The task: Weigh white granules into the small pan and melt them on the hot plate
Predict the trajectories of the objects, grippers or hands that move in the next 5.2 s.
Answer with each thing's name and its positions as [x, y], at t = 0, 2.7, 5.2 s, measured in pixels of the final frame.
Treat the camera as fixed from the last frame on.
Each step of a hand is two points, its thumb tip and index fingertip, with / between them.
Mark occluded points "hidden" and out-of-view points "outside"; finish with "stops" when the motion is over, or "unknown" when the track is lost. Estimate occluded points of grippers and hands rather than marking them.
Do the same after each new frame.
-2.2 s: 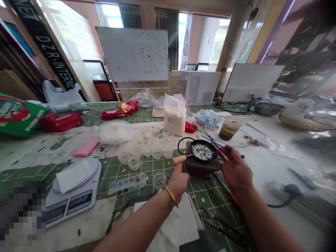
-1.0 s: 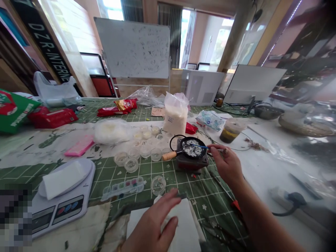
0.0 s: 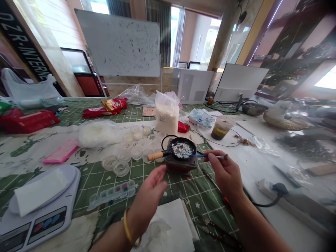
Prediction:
blue stirring stick: [198, 155] [185, 156] [188, 148]
right hand: [205, 154]/[201, 153] [193, 151]/[190, 153] [195, 150]/[192, 154]

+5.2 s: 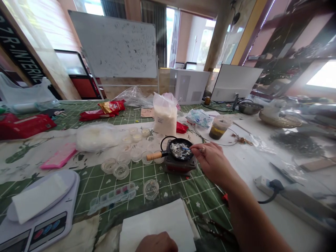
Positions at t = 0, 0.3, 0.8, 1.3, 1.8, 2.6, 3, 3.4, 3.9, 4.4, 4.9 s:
right hand: [194, 151]/[191, 156] [194, 148]/[189, 148] [194, 149]/[189, 149] [196, 150]/[191, 153] [191, 151]/[186, 151] [195, 150]/[189, 150] [194, 150]/[189, 150] [197, 152]/[192, 153] [195, 155]/[190, 157] [199, 151]/[195, 153] [198, 154]/[194, 156]

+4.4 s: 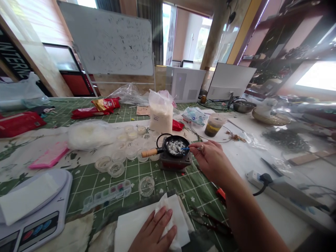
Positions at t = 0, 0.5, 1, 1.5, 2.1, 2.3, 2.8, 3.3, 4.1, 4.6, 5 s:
blue stirring stick: [186, 148] [186, 149] [186, 149] [184, 148] [180, 154] [185, 149] [180, 144] [179, 152] [187, 149] [185, 149] [184, 146]
left hand: [176, 249]/[175, 227] [175, 249]/[175, 227] [177, 251]/[176, 226] [176, 249]/[176, 227] [175, 249]/[176, 227] [174, 245]/[175, 227] [173, 244]/[176, 226] [173, 242]/[176, 226] [174, 243]/[176, 225] [172, 241]/[175, 226] [174, 244]/[175, 226]
right hand: [194, 146]/[190, 149] [193, 150]/[189, 152] [191, 149]/[187, 151] [190, 150]/[185, 151] [188, 152]/[182, 153] [188, 150]/[184, 151] [189, 147]/[185, 147] [190, 150]/[185, 151] [193, 149]/[189, 150] [193, 147]/[188, 148] [192, 146]/[187, 146]

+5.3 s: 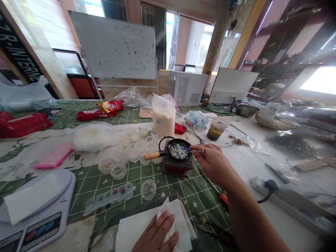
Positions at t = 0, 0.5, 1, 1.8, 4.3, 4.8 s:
blue stirring stick: [187, 149] [186, 146] [187, 153] [189, 150] [185, 150] [182, 157]
right hand: [194, 149]/[189, 148] [192, 150]/[187, 147] [195, 155]/[189, 154] [195, 153]/[190, 154] [195, 153]/[189, 153] [191, 155]/[186, 156]

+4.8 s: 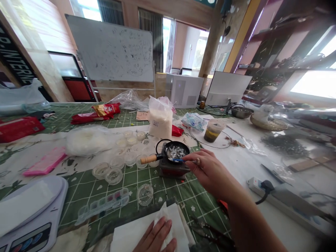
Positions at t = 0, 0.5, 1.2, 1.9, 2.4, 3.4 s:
blue stirring stick: [179, 160] [187, 157] [179, 156] [184, 153] [176, 152] [180, 160]

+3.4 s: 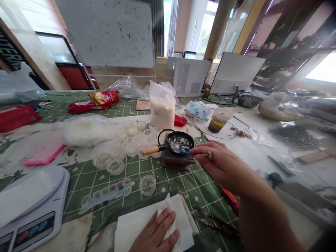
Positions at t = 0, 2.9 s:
blue stirring stick: [184, 152] [189, 145]
left hand: [172, 244]/[178, 232] outside/[179, 233]

